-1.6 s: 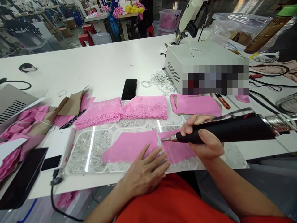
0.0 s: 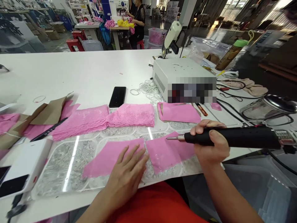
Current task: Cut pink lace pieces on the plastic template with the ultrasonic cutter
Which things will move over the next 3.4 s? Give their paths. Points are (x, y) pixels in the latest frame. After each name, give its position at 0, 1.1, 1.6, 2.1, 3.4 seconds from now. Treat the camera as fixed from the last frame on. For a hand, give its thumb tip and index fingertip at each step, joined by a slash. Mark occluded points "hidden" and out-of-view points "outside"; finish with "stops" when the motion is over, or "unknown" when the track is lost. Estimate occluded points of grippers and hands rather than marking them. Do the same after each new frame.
black handheld ultrasonic cutter: (232, 137) (237, 134) (230, 134) (253, 133) (285, 150)
left hand: (141, 166)/(150, 157) (144, 158)/(152, 150) (143, 159)/(152, 150) (142, 158)/(152, 148) (142, 158)/(153, 147)
right hand: (210, 133)/(209, 129) (217, 128)/(217, 125) (209, 129)/(208, 125) (231, 127)/(231, 124) (256, 140)/(254, 137)

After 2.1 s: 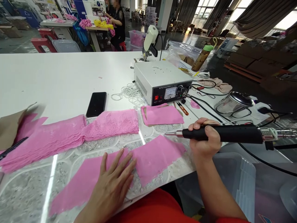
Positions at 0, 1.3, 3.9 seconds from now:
black handheld ultrasonic cutter: (224, 133) (253, 143) (221, 172)
layered pink lace panel: (155, 158) (155, 158) (116, 175)
left hand: (127, 173)/(137, 160) (127, 173)/(138, 159) (76, 176)/(78, 178)
right hand: (206, 129)/(205, 126) (226, 139)/(225, 136) (173, 190)/(172, 184)

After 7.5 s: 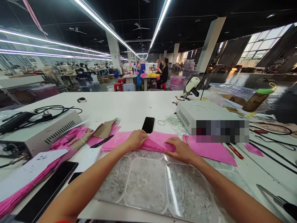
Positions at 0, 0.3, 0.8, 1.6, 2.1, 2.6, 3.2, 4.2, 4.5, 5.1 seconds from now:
pink lace piece: (157, 141) (157, 140) (150, 172) (153, 178) stops
pink lace piece: hidden hidden (161, 143) (157, 142) (172, 142) (220, 173) (222, 188) (215, 185) stops
left hand: (149, 138)/(148, 138) (142, 142)/(145, 144) (126, 167)/(131, 170) (147, 145)/(152, 137) (172, 157)/(166, 147) (185, 169)/(188, 173) (198, 187)/(202, 176) (188, 172)/(192, 169) (195, 150)/(194, 145) (195, 150)/(194, 144)
right hand: (164, 151)/(164, 144) (171, 146)/(166, 147) (165, 188)/(159, 194) (157, 137)/(157, 139) (184, 136)/(184, 138) (238, 171)/(238, 175) (234, 197)/(230, 195) (240, 184)/(231, 174) (217, 154)/(211, 151) (214, 155)/(209, 153)

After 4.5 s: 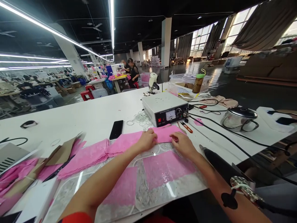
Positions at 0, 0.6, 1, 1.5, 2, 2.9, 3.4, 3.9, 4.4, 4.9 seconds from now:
plain pink mesh piece: (166, 133) (168, 133) (167, 133) (166, 132) (167, 160) (169, 166) (157, 162) (157, 162) (156, 161) (157, 163)
plain pink mesh piece: (166, 133) (168, 132) (167, 133) (166, 132) (166, 159) (169, 164) (158, 160) (159, 160) (159, 158) (161, 161)
left hand: (158, 141)/(158, 137) (159, 141)/(158, 136) (159, 141)/(159, 136) (159, 136)/(158, 132) (152, 169)/(152, 174) (153, 175)/(150, 183) (192, 171)/(189, 170) (190, 169)/(191, 170) (190, 166)/(189, 171) (188, 161)/(189, 168)
right hand: (173, 139)/(169, 138) (173, 140)/(170, 140) (173, 140)/(170, 140) (167, 141)/(167, 137) (185, 160)/(180, 161) (195, 166)/(190, 163) (196, 167)/(191, 161) (195, 166)/(191, 162) (196, 166)/(191, 162) (200, 168)/(194, 166)

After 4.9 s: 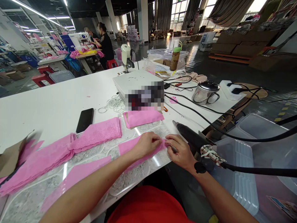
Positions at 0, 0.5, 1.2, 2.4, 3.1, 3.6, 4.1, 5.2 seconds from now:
plain pink mesh piece: (132, 149) (148, 148) stops
plain pink mesh piece: (132, 147) (121, 154) (88, 189) (81, 187) (79, 192) (86, 192) (84, 192) (83, 175)
left hand: (159, 141)/(160, 147) (108, 141)/(110, 146) (51, 194)/(59, 194) (48, 200)/(54, 200) (40, 218)/(46, 219) (67, 195)/(69, 185) (56, 197)/(64, 190) (84, 188)/(95, 172)
right hand: (170, 145)/(164, 145) (137, 162)/(138, 156) (118, 172)/(118, 174) (108, 184)/(109, 190) (105, 196)/(104, 202) (108, 196)/(108, 205) (108, 196)/(108, 206) (148, 152)/(143, 153)

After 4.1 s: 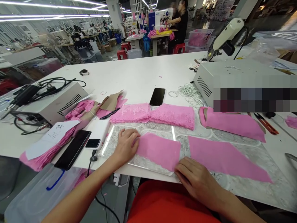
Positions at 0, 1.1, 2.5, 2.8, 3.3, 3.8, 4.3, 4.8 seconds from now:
black handheld ultrasonic cutter: (292, 158) (292, 158) (292, 158) (292, 158) (292, 158) outside hidden hidden
plain pink mesh piece: (159, 151) (162, 138) stops
left hand: (136, 139)/(141, 138) (158, 148)/(167, 141) (226, 165)/(239, 158) (229, 167)/(243, 160) stops
right hand: (180, 170)/(177, 177) (243, 165)/(235, 161) (285, 186)/(277, 174) (283, 186)/(274, 173) (283, 186)/(274, 171) outside unknown

